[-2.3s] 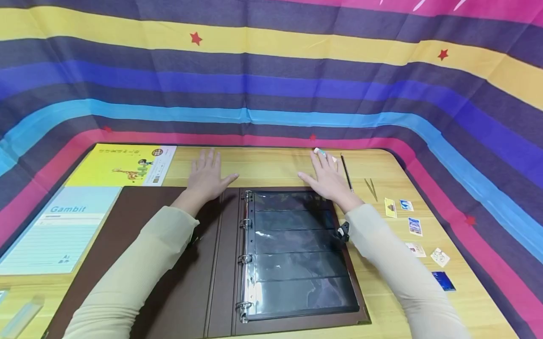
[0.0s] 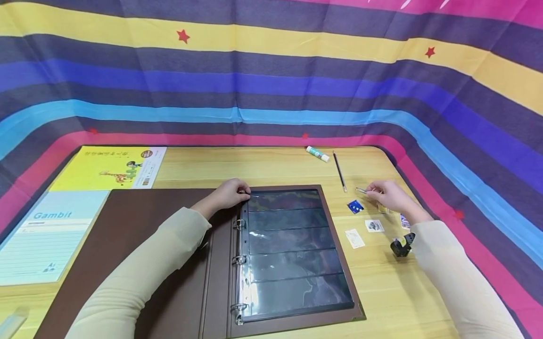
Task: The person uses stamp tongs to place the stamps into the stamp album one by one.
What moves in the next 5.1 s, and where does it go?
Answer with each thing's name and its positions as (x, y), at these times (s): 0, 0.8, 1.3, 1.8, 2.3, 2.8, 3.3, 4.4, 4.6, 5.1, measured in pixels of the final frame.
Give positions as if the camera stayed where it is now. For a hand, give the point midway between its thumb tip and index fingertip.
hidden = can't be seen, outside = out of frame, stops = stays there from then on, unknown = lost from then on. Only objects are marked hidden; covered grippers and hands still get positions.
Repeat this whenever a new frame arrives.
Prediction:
metal stamp tongs: (364, 191) (361, 209) (359, 199) (365, 203) (357, 197) (357, 199) (337, 180) (273, 181) (273, 187) (271, 187)
dark blue stamp with white spots: (356, 206) (354, 206) (352, 204) (350, 206) (350, 209) (350, 211) (324, 190) (260, 189) (261, 195) (261, 197)
right hand: (369, 195) (362, 211) (359, 201) (369, 205) (358, 201) (359, 200) (339, 181) (274, 183) stops

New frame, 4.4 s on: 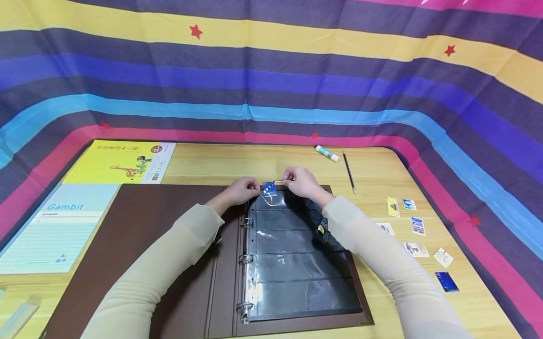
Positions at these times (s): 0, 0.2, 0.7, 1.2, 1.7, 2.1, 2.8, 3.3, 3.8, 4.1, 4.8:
metal stamp tongs: (283, 181) (282, 187) (280, 187) (280, 186) (280, 186) (280, 185) (279, 186) (287, 180) (339, 189) (368, 218) (379, 227)
dark blue stamp with white spots: (269, 188) (270, 194) (269, 196) (270, 197) stops
pale cream stamp: (364, 241) (364, 241) (364, 241) (364, 241) (364, 241) (364, 241) (364, 241) (364, 241) (364, 241) (364, 241) (366, 230)
right hand: (283, 182) (283, 188) (280, 185) (278, 186) (278, 186) (278, 185) (277, 188) (287, 181) (341, 191) (368, 221) (379, 231)

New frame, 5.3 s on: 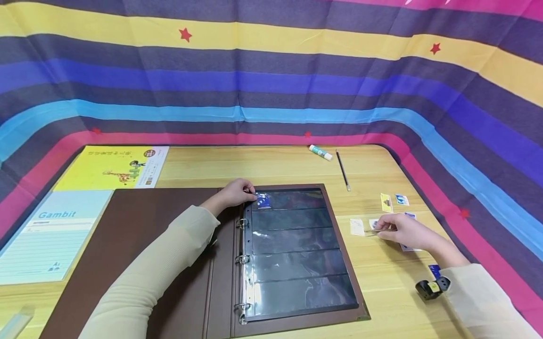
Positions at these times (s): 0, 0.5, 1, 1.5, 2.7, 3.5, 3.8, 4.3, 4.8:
metal stamp tongs: (375, 232) (362, 217) (361, 218) (362, 199) (291, 182) (293, 185) (291, 187) (286, 187) (282, 189)
pale cream stamp: (357, 227) (355, 228) (355, 229) (348, 212) (278, 190) (281, 197) (280, 199) stops
right hand: (379, 236) (366, 218) (366, 219) (365, 201) (294, 183) (292, 186) (290, 189) (288, 186) (282, 188)

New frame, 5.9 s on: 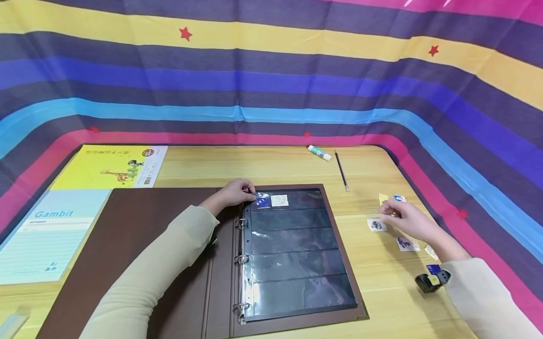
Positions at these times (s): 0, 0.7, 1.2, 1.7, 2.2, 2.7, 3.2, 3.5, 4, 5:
metal stamp tongs: (379, 217) (382, 233) (368, 215) (364, 213) (360, 203) (327, 176) (302, 171) (304, 178) (311, 186) (312, 185)
white stamp with dark picture: (376, 225) (366, 227) (362, 227) (362, 226) (352, 216) (314, 185) (290, 179) (292, 186) (299, 198) (300, 199)
right hand: (382, 218) (389, 236) (369, 219) (365, 215) (366, 205) (331, 177) (305, 173) (307, 180) (313, 187) (315, 184)

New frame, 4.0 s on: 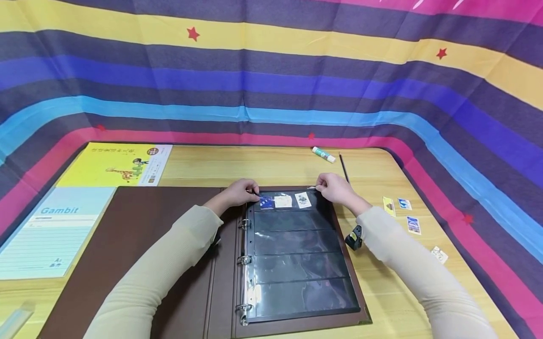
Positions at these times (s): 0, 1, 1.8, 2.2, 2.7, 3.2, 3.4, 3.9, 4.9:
metal stamp tongs: (316, 187) (317, 186) (394, 206) (402, 215) (385, 213) (388, 199) (387, 199) (388, 203) (336, 191)
yellow stamp: (389, 206) (389, 206) (389, 206) (389, 206) (378, 210) (377, 211) (377, 210) (373, 210) (318, 200)
left hand: (256, 197) (256, 197) (256, 198) (256, 199) (256, 198) (256, 198) (256, 198) (256, 198) (254, 210)
right hand: (317, 189) (320, 186) (399, 209) (409, 218) (390, 216) (390, 201) (390, 201) (392, 204) (339, 191)

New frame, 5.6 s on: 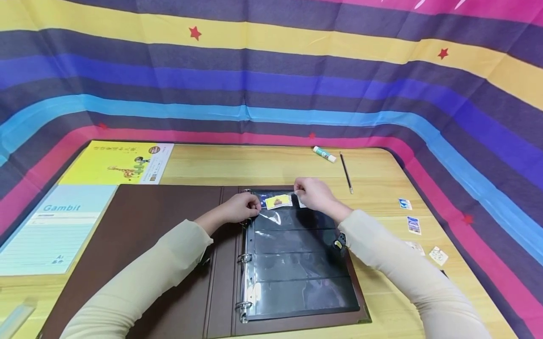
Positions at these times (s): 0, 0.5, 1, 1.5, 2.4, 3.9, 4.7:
metal stamp tongs: (294, 192) (290, 205) (282, 207) (283, 205) (416, 211) (400, 213) (337, 192)
yellow stamp: (278, 202) (273, 216) (272, 218) stops
blue and purple picture stamp: (413, 225) (413, 225) (413, 225) (413, 225) (413, 225) (391, 222) (325, 201)
right hand: (296, 194) (293, 206) (283, 207) (285, 205) (421, 214) (407, 216) (342, 193)

